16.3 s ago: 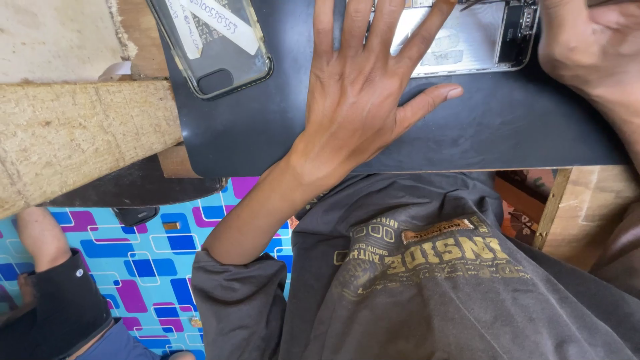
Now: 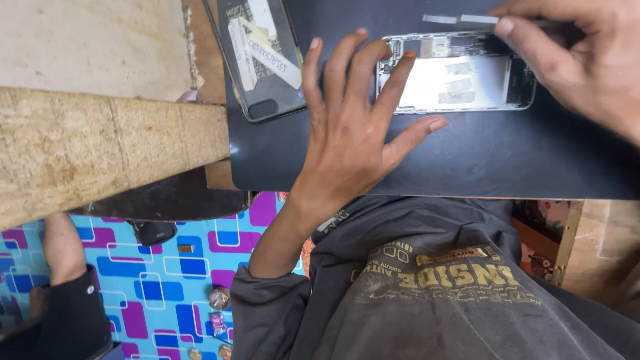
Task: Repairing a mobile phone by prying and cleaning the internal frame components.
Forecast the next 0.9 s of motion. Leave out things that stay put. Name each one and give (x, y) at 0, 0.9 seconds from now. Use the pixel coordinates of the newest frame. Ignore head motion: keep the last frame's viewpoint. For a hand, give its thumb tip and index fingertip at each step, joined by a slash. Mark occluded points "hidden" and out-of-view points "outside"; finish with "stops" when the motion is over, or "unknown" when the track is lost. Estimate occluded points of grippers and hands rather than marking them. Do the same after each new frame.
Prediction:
thin metal pry tool: (475, 19) (448, 38)
left hand: (446, 117)/(409, 57) (422, 117)/(393, 69)
right hand: (493, 27)/(489, 25) (468, 32)/(464, 36)

